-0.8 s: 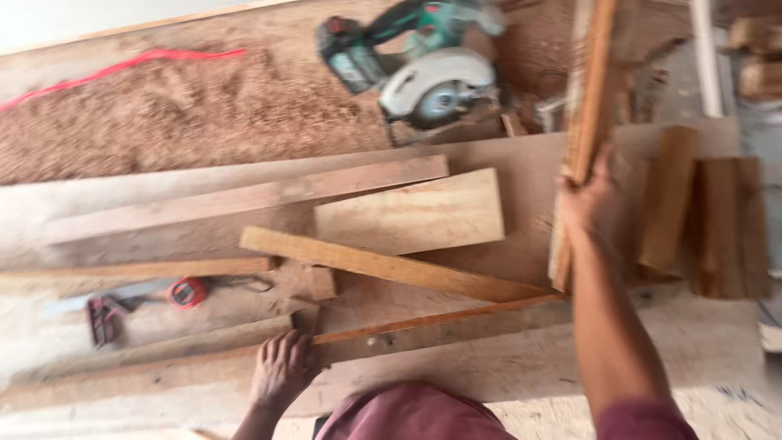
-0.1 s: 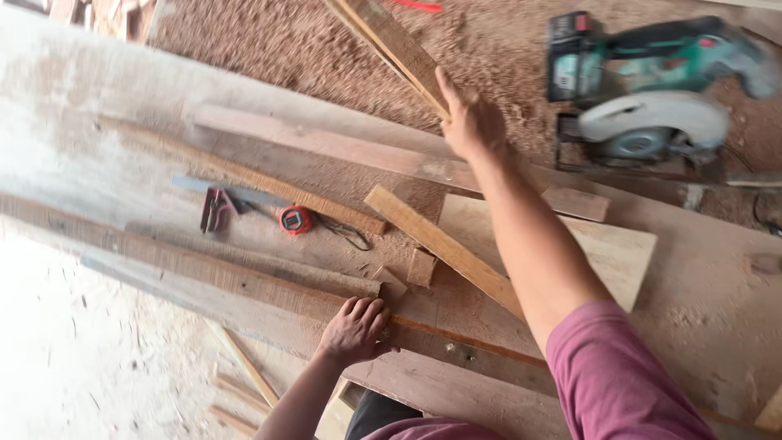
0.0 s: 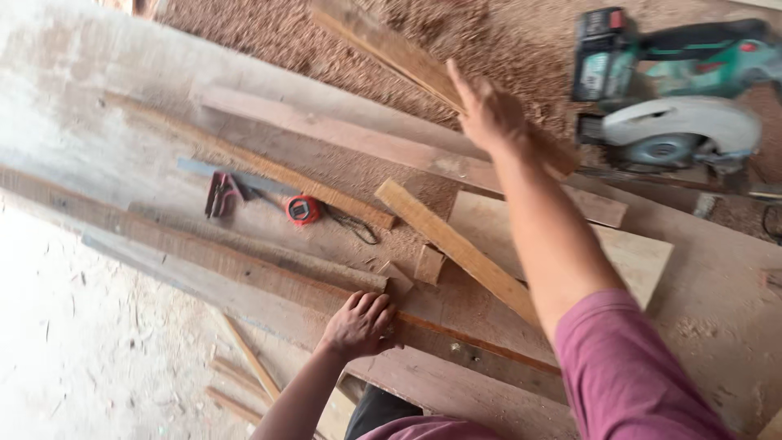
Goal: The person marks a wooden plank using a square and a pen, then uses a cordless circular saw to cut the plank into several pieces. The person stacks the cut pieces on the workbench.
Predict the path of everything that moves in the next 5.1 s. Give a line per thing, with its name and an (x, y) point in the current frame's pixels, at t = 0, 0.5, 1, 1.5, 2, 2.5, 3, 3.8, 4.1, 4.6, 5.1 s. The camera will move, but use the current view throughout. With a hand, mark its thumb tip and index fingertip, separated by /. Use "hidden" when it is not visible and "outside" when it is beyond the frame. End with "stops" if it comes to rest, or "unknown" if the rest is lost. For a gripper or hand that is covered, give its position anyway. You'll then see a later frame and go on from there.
thick brown wooden plank: (440, 83) (437, 107) stops
long yellowish wooden plank: (486, 271) (486, 271) (533, 300) (486, 255) (485, 250) (485, 250) (473, 243) (497, 261) (497, 261) (513, 256) (314, 333)
long dark wooden strip with bolts: (281, 285) (308, 290) (322, 303) (329, 304) (308, 299) (322, 295) (312, 279) (302, 258) (291, 258) (287, 244) (287, 244)
pale tapered wooden stick: (257, 248) (257, 248) (257, 248) (257, 248) (245, 239) (219, 193) (210, 196) stops
left hand: (410, 342)/(401, 299) (406, 344)/(403, 303) (397, 374)/(401, 325) (392, 378)/(403, 347) (390, 373)/(394, 357) (398, 369)/(401, 345) (377, 336)/(386, 307) (342, 308)/(348, 277) (321, 309)/(332, 276) (319, 353)/(293, 359) (390, 352)/(393, 333)
right hand: (443, 96)/(424, 25) (450, 220)/(475, 168) (531, 318)/(560, 289) (421, 255)/(434, 224) (320, 277)/(325, 242) (279, 243)/(278, 206) (428, 214)/(452, 195) (487, 380)/(550, 361) (478, 368)/(529, 342) (571, 316)/(625, 290) (421, 425)/(453, 385)

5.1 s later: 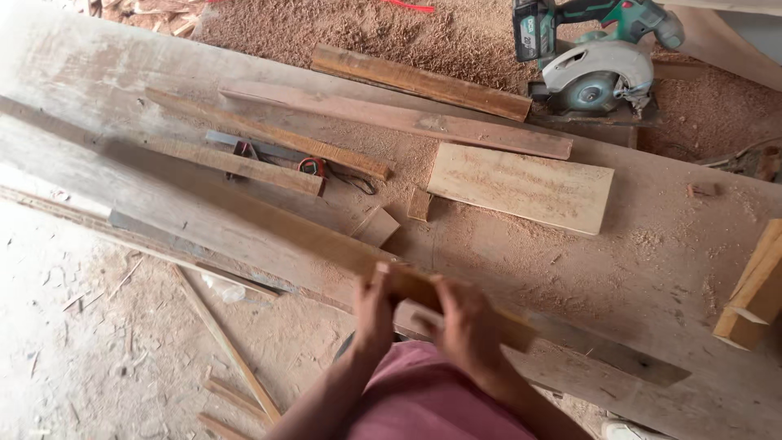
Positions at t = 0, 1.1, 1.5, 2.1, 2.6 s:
long yellowish wooden plank: (318, 241) (190, 216) (186, 176) (159, 183) (174, 180)
long dark wooden strip with bolts: (293, 224) (277, 218) (296, 226) (300, 229) (270, 223)
left hand: (383, 267)/(386, 264) (190, 210)/(220, 226) (177, 171)/(205, 169) (168, 175)/(195, 191) (184, 183)/(207, 194)
right hand: (412, 314)/(437, 277) (438, 299)/(464, 271) (449, 304)/(471, 276) (449, 309)/(472, 277) (358, 228)/(373, 196)

